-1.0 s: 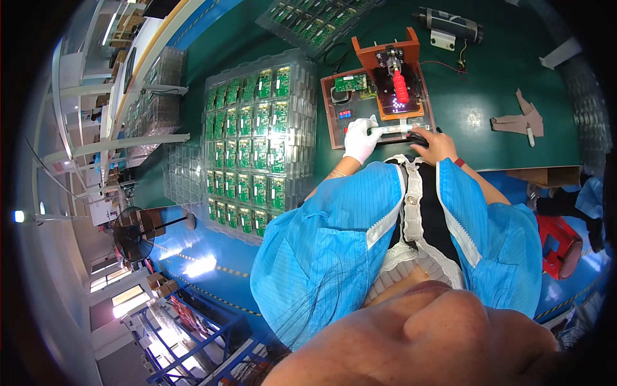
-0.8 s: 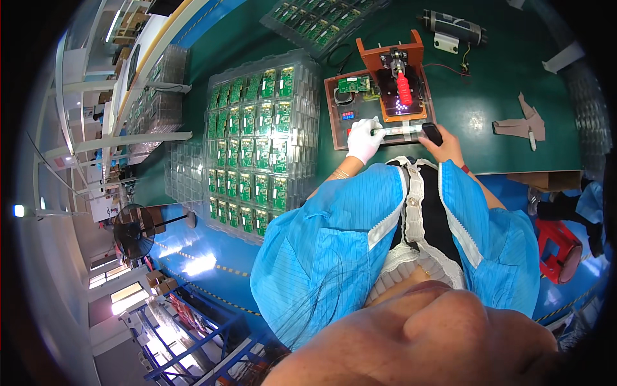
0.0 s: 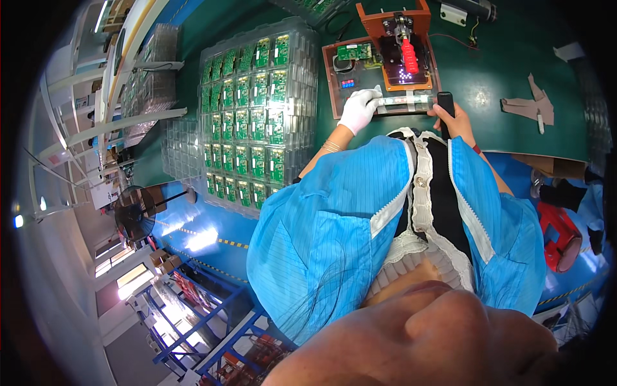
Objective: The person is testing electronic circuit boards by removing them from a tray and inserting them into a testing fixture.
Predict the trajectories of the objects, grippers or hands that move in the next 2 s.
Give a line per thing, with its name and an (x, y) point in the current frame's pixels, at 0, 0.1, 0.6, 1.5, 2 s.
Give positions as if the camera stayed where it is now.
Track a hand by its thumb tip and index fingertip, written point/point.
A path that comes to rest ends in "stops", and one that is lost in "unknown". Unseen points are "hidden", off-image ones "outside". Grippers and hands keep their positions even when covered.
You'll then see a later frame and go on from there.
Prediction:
right hand: (436, 108)/(435, 102) (436, 107)/(436, 102) (442, 99)/(430, 101) (452, 95)/(431, 101) (450, 97)/(434, 107)

